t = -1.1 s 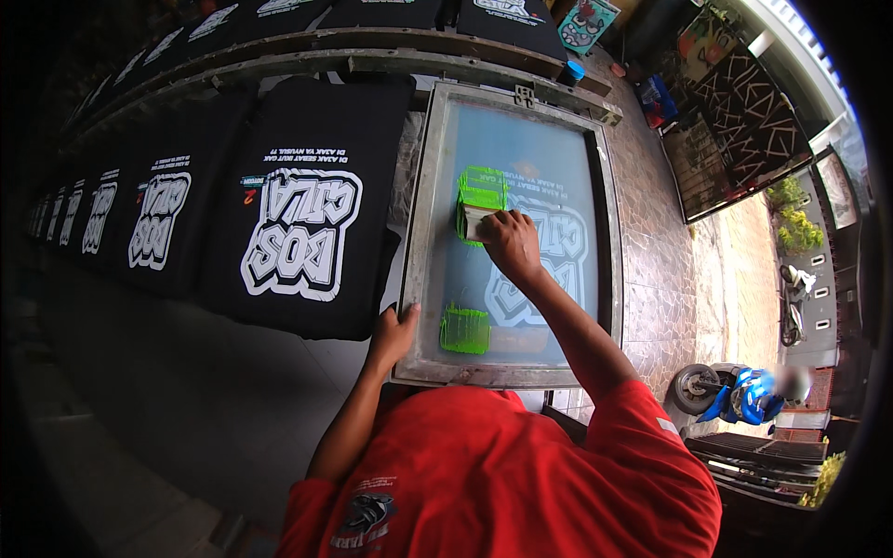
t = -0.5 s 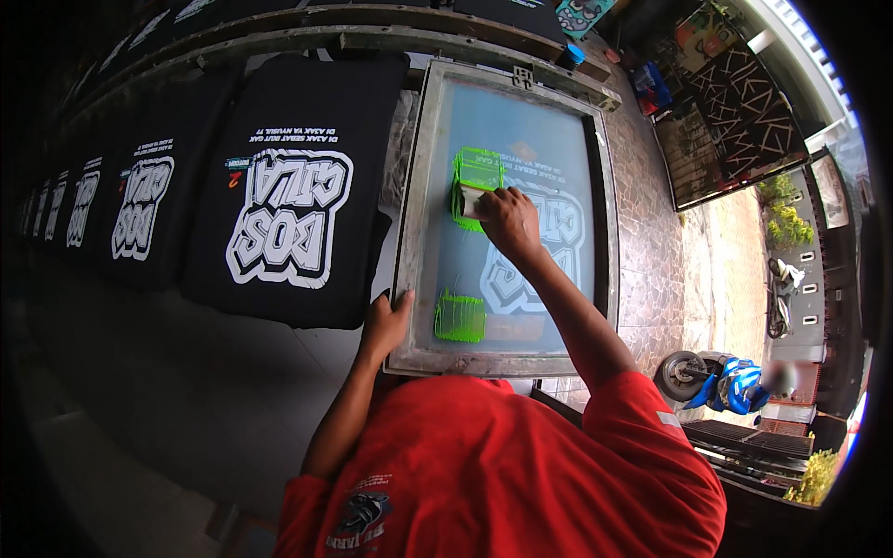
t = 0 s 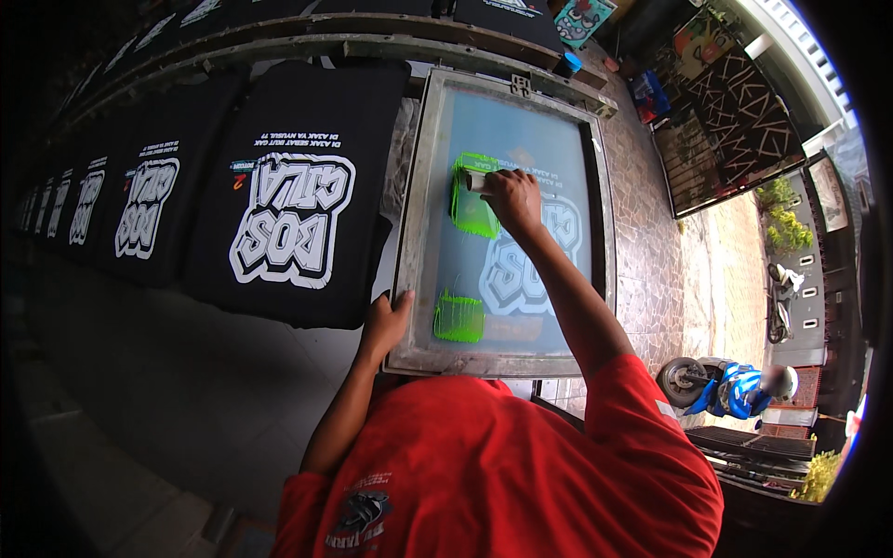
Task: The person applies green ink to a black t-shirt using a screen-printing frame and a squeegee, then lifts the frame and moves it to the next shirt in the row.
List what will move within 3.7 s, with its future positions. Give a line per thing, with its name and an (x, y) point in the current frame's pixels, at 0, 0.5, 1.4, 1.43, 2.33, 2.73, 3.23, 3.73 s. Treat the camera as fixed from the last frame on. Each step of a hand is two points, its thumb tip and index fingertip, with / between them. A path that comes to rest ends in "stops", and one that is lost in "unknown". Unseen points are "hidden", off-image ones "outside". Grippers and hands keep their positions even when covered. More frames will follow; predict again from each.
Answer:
metal screen-printing frame with blue mesh: (509, 219) (510, 220) (512, 222) (512, 221) (267, 210) (265, 195) (286, 202) (290, 199)
small squeegee with green ink: (481, 183) (483, 165) (622, 282) (620, 286) (416, 280) (402, 264) (418, 282) (289, 162)
left hand: (411, 293)/(401, 306) (409, 293)/(400, 305) (406, 283)/(389, 304) (404, 284)/(386, 304) (182, 273)/(184, 292) (185, 255)/(184, 275) (202, 263)/(199, 281) (206, 261)/(207, 278)
right hand: (489, 195)/(494, 190) (491, 177)/(495, 170) (628, 301)/(631, 286) (628, 303)/(629, 289) (437, 291)/(425, 282) (420, 277)/(411, 270) (435, 291)/(426, 289) (291, 164)/(310, 160)

